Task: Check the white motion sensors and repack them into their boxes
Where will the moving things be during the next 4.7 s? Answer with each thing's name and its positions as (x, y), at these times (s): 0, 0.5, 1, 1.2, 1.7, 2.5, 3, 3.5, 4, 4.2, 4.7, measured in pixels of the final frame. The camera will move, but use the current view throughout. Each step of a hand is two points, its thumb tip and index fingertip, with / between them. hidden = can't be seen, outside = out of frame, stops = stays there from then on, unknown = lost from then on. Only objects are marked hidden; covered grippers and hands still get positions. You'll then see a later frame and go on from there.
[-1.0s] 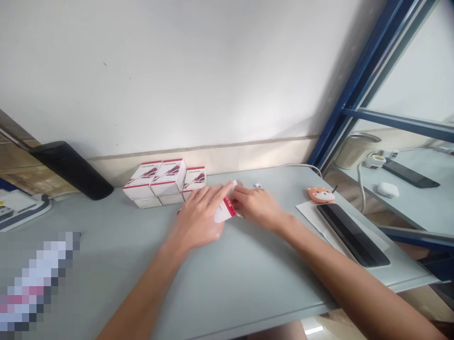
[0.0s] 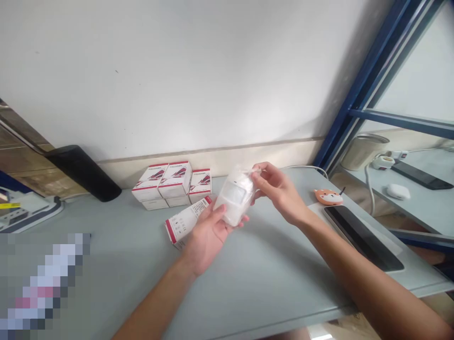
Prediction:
white motion sensor with antenna: (235, 198) (247, 196) (231, 208) (231, 210) (234, 212) (247, 223) (248, 228) (238, 220) (231, 213) (210, 197) (220, 204)
clear plastic bag: (238, 191) (251, 188) (253, 140) (238, 174) (232, 186) stops
left hand: (228, 202)/(238, 196) (228, 201)/(244, 200) (230, 214)/(237, 201) (223, 207)/(239, 199) (224, 206)/(233, 208) (239, 211)/(257, 219) (238, 222)/(254, 220) (231, 213)/(245, 214) (223, 207)/(239, 202) (203, 197)/(215, 184) (213, 200)/(221, 188)
right hand: (256, 171)/(252, 177) (269, 159)/(268, 166) (276, 129)/(279, 127) (252, 159)/(257, 153) (243, 179)/(231, 201) (301, 141)/(292, 159) (298, 153)/(297, 152) (270, 166)/(261, 165) (247, 183)/(228, 186) (241, 179)/(233, 178) (236, 177)/(235, 180)

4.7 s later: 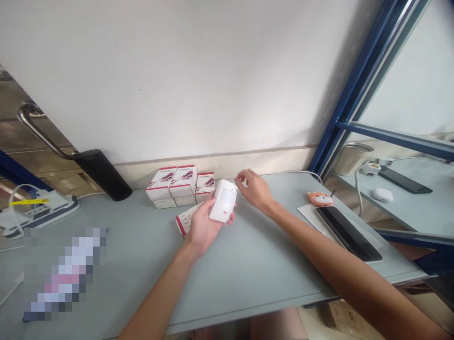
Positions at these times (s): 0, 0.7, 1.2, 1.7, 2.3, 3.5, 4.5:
white motion sensor with antenna: (223, 201) (223, 201) (216, 199) (241, 206) (246, 202) (230, 197) (235, 207)
clear plastic bag: (235, 185) (231, 170) (228, 173) (245, 183) (246, 197) (233, 197) (238, 206)
left hand: (218, 198)/(225, 188) (219, 199)/(220, 186) (211, 190)/(213, 184) (238, 207)/(235, 203) (244, 217)/(240, 201) (235, 202)/(211, 178) (226, 201)/(239, 201)
right hand: (237, 180)/(236, 182) (237, 186)/(235, 186) (231, 200)/(224, 198) (246, 205)/(237, 197) (252, 213)/(246, 202) (250, 196)/(255, 198) (257, 191)/(258, 198)

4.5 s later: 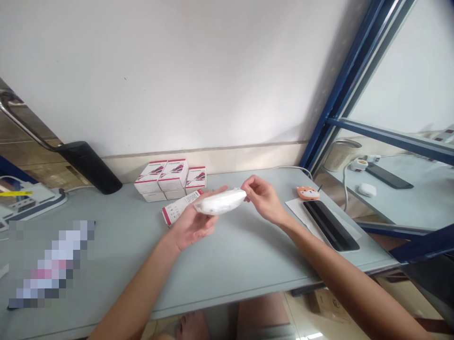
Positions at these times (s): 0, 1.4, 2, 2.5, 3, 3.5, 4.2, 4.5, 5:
red and white sensor box: (180, 208) (162, 204) (202, 206) (208, 207) (217, 208) (216, 208) (221, 201) (213, 198) (200, 203)
white motion sensor with antenna: (221, 201) (230, 202) (228, 214) (229, 209) (215, 204) (219, 201) (224, 197) (215, 196) hidden
clear plastic bag: (223, 200) (228, 201) (228, 213) (231, 208) (216, 202) (219, 199) (224, 195) (215, 194) hidden
white mounting bracket: (238, 190) (238, 190) (238, 190) (238, 190) (238, 190) (241, 180) (245, 165) (247, 158) (213, 194)
left hand: (212, 195)/(227, 196) (192, 208)/(194, 195) (216, 213)/(220, 203) (223, 212)/(215, 199) (232, 211)/(206, 206) (214, 216)/(213, 204) (219, 220)/(218, 206) (222, 214)/(221, 206) (211, 201)/(204, 183)
right hand: (242, 185)/(244, 193) (237, 215)/(221, 188) (235, 226)/(218, 207) (234, 213)/(226, 202) (228, 218)/(218, 205) (232, 222)/(231, 222) (242, 195)/(237, 191) (242, 164)/(244, 158) (219, 195)/(217, 196)

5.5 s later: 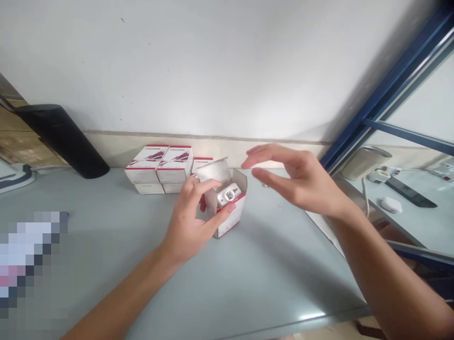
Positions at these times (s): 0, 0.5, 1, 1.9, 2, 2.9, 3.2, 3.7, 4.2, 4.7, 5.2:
red and white sensor box: (226, 206) (223, 206) (228, 204) (223, 201) (223, 201) (231, 212) (224, 201) (204, 165) (226, 162) (304, 162) (306, 162)
red and white sensor box: (202, 163) (202, 163) (202, 163) (202, 163) (202, 163) (202, 163) (202, 163) (202, 163) (202, 163) (301, 181) (301, 181)
red and white sensor box: (145, 163) (145, 163) (145, 163) (145, 163) (145, 163) (145, 163) (145, 163) (145, 163) (174, 164) (273, 160) (286, 158)
red and white sensor box: (175, 163) (175, 163) (175, 163) (175, 163) (175, 163) (175, 163) (175, 163) (175, 163) (175, 163) (284, 163) (288, 162)
red and white sensor box: (150, 188) (150, 188) (150, 188) (150, 188) (150, 188) (150, 188) (150, 188) (150, 188) (177, 189) (263, 183) (267, 181)
red and white sensor box: (175, 188) (175, 188) (175, 188) (175, 188) (175, 188) (175, 188) (175, 188) (175, 188) (175, 188) (284, 183) (286, 183)
white mounting bracket: (228, 195) (220, 201) (230, 195) hidden hidden hidden hidden hidden hidden hidden hidden
left hand: (227, 205)/(222, 189) (227, 207)/(215, 195) (224, 207)/(232, 197) (230, 210)/(236, 198) (228, 209)/(231, 194) (227, 207)/(225, 193) (199, 188)/(200, 188) (107, 163)/(117, 157) (161, 168)/(165, 158) (263, 181)/(248, 156) (265, 179)/(250, 154)
right hand: (250, 178)/(236, 176) (237, 204)/(227, 200) (268, 182)/(265, 178) (256, 206)/(228, 190) (254, 208)/(228, 184) (245, 204)/(245, 204) (230, 228)/(229, 183) (212, 182)/(202, 168) (250, 175)/(253, 161) (306, 163)/(306, 163) (302, 159)/(303, 162)

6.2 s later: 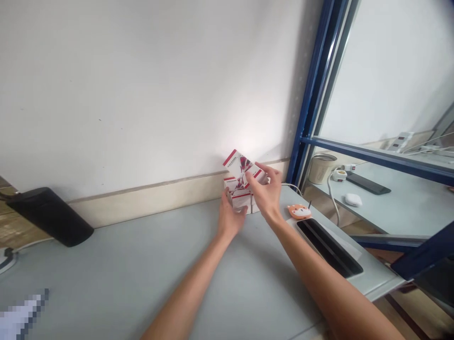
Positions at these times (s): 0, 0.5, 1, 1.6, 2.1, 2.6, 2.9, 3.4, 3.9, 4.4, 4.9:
red and white sensor box: (245, 168) (241, 165) (256, 174) (254, 174) (255, 180) stops
red and white sensor box: (241, 181) (237, 182) (239, 178) (236, 177) (237, 182) (197, 208) (186, 234) (203, 246) (202, 248) (217, 267) (194, 248)
left hand: (247, 205)/(228, 185) (244, 186)/(225, 165) (240, 189)/(235, 179) (250, 197)/(228, 178) (227, 203)/(215, 189) (186, 213)/(200, 205) (199, 236)/(180, 210) (210, 250)/(195, 219) (210, 255)/(193, 224) (218, 278)/(227, 272) (208, 253)/(191, 244)
right hand: (251, 173)/(256, 164) (247, 170)/(252, 170) (267, 173)/(265, 179) (266, 177)/(262, 176) (240, 194)/(243, 177) (215, 228)/(219, 213) (206, 238)/(213, 202) (213, 232)/(215, 228) (212, 237)/(218, 232) (209, 230)/(210, 228) (213, 239)/(211, 236)

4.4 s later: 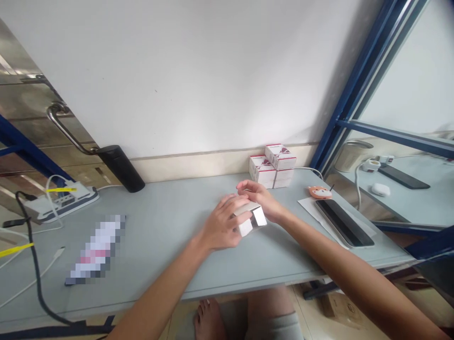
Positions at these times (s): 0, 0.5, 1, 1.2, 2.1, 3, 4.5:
red and white sensor box: (247, 213) (229, 198) (227, 199) (227, 198) (192, 194) stops
white motion sensor in clear bag: hidden (231, 196) (236, 196) (236, 194) (239, 208) (218, 195) (215, 205)
left hand: (244, 224)/(254, 218) (237, 206)/(226, 195) (232, 208)/(233, 211) (233, 207)/(229, 206) (201, 186)/(188, 173) (215, 190)/(215, 183) (212, 199)/(212, 188)
right hand: (240, 188)/(239, 188) (244, 194)/(242, 192) (237, 192)/(238, 192) (241, 187)/(240, 188) (248, 189)/(248, 190) (348, 216)/(352, 204) (366, 237)/(355, 214)

